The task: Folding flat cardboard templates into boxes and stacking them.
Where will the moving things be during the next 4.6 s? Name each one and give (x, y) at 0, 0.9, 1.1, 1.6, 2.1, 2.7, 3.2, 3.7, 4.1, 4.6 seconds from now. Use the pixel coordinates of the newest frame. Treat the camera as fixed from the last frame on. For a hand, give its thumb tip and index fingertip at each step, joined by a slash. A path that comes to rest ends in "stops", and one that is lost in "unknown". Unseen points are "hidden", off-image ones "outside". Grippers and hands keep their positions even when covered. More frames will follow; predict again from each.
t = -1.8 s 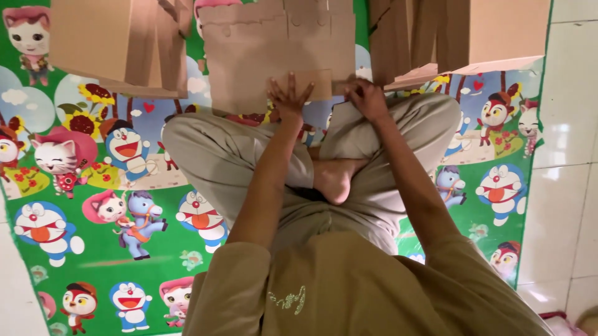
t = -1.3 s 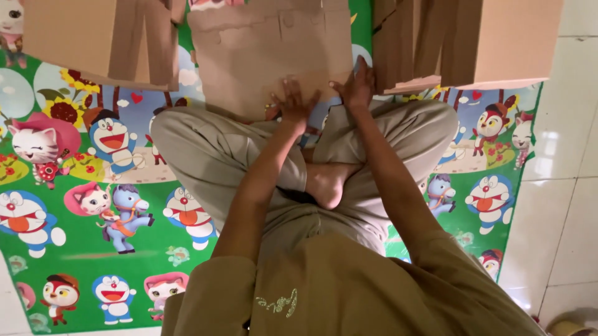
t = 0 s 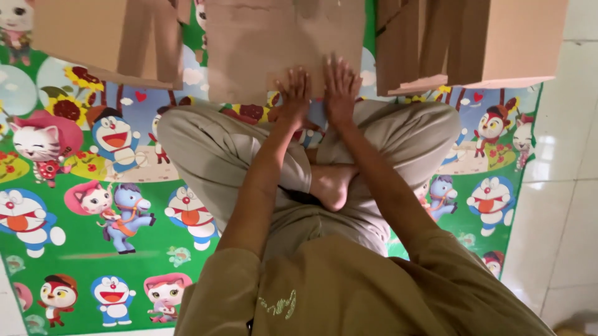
brown die-cut cardboard box template: (284, 51) (283, 52) (287, 49) (291, 52) (301, 52) (298, 45) (306, 46) (311, 45) (302, 43) (294, 51)
left hand: (311, 130)/(308, 74) (279, 109)/(286, 79) (285, 92)/(284, 75) (259, 108)/(259, 77) (223, 101)/(245, 77) (234, 79)/(233, 74) (250, 78)/(243, 75) (259, 79)/(246, 77) (248, 63)/(242, 62) (321, 102)/(313, 85)
right hand: (327, 85)/(328, 62) (298, 99)/(300, 76) (300, 102)/(297, 78) (301, 101)/(297, 73) (277, 102)/(271, 79) (271, 80)/(263, 46) (269, 84)/(273, 21) (262, 81)/(281, 28) (311, 46)/(311, 38) (345, 86)/(361, 58)

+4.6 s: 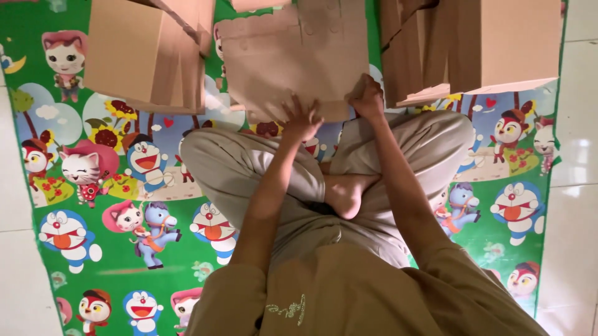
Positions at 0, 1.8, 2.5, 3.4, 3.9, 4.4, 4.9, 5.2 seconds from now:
brown die-cut cardboard box template: (297, 71) (297, 72) (298, 82) (278, 82) (277, 90) (276, 80) (284, 89) (284, 94)
left hand: (325, 117)/(317, 101) (324, 125)/(318, 96) (301, 134)/(278, 106) (299, 137)/(290, 108) (302, 139)/(287, 104) (301, 134)/(289, 106) (284, 115)/(266, 107) (271, 117)/(244, 113)
right hand: (349, 101)/(364, 73) (347, 85)/(361, 80) (342, 99)/(359, 78) (299, 130)/(289, 108) (282, 63)/(269, 43) (300, 112)/(307, 95) (307, 108)/(316, 90) (299, 118)/(316, 87)

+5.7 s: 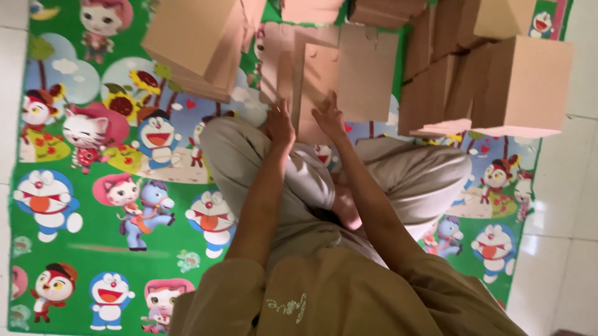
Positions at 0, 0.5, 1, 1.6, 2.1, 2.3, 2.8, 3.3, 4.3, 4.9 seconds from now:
brown die-cut cardboard box template: (306, 93) (306, 91) (317, 97) (315, 103) (338, 99) (335, 98) (341, 97) (340, 111) (363, 95) (331, 110)
left hand: (288, 119)/(282, 102) (287, 112)/(284, 99) (282, 119)/(280, 86) (278, 117)/(271, 100) (326, 114)/(330, 80) (335, 117)/(338, 88) (336, 129)/(343, 86) (337, 172)/(328, 141) (352, 148)/(334, 121) (304, 131)/(297, 128)
right hand: (309, 112)/(331, 89) (298, 122)/(312, 96) (361, 122)/(352, 111) (341, 132)/(352, 106) (343, 131)/(356, 99) (353, 109)/(357, 110) (352, 127)/(343, 91) (331, 110)/(348, 96) (364, 144)/(387, 122) (381, 143)/(378, 143)

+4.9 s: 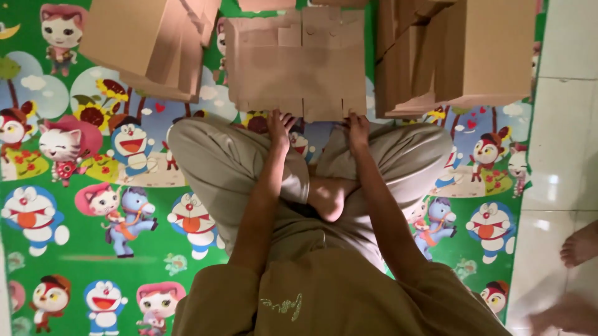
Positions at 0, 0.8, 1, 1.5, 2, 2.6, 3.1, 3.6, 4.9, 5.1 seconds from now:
brown die-cut cardboard box template: (299, 82) (294, 69) (289, 62) (290, 61) (296, 58) (301, 63) (308, 75) (305, 75) (297, 79) (301, 82)
left hand: (275, 107)/(270, 106) (306, 97)/(272, 88) (305, 81)/(272, 73) (299, 72)/(286, 55) (316, 92)/(319, 71) (302, 99)/(307, 90) (247, 94)/(250, 86) (244, 94)/(243, 90) (323, 68)/(325, 37) (327, 47)/(329, 38)
right hand: (352, 110)/(351, 111) (334, 105)/(333, 111) (332, 101)/(332, 102) (326, 76)/(337, 78) (323, 83)/(335, 75) (333, 85)/(340, 84) (280, 113)/(272, 89) (278, 95)/(281, 78) (350, 58)/(356, 35) (361, 77)/(364, 52)

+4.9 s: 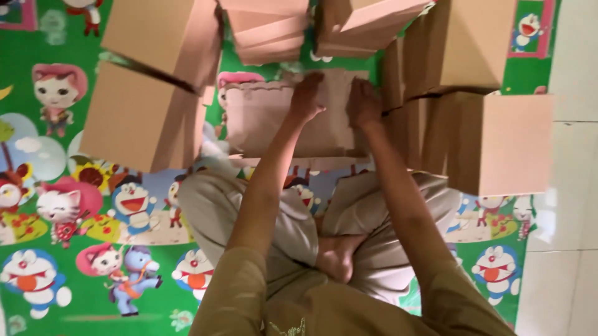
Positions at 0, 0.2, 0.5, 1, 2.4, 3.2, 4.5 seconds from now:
brown die-cut cardboard box template: (295, 123) (300, 123) (304, 107) (296, 105) (292, 106) (297, 109) (299, 109)
left hand: (322, 111)/(324, 81) (326, 91)/(328, 83) (323, 116)/(329, 101) (320, 107)/(318, 91) (297, 117)/(295, 85) (306, 95)/(288, 72) (281, 109)/(251, 75)
right hand: (351, 103)/(356, 80) (362, 114)/(364, 89) (356, 103)/(351, 89) (333, 122)/(331, 90) (329, 130)/(327, 81) (336, 131)/(329, 78) (340, 129)/(338, 80)

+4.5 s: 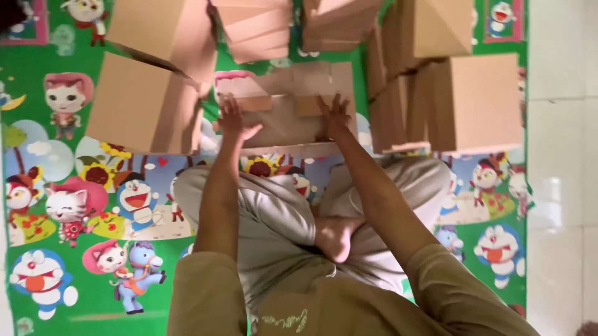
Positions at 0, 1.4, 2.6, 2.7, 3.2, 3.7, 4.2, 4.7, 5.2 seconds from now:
brown die-cut cardboard box template: (284, 123) (277, 146) (272, 142) (272, 142) (276, 144) (270, 154) stops
left hand: (267, 125)/(237, 96) (317, 184)/(326, 174) (316, 167)/(319, 165) (316, 168)/(320, 165) (317, 172)/(324, 168) (317, 177)/(321, 171) (317, 177)/(325, 162) (314, 170)/(317, 167) (314, 171)/(316, 168)
right hand: (325, 139)/(319, 94) (319, 178)/(328, 181) (318, 173)/(318, 170) (318, 174)/(319, 171) (321, 173)/(320, 173) (320, 172)/(318, 174) (324, 172)/(322, 169) (325, 169)/(320, 170) (322, 169)/(318, 171)

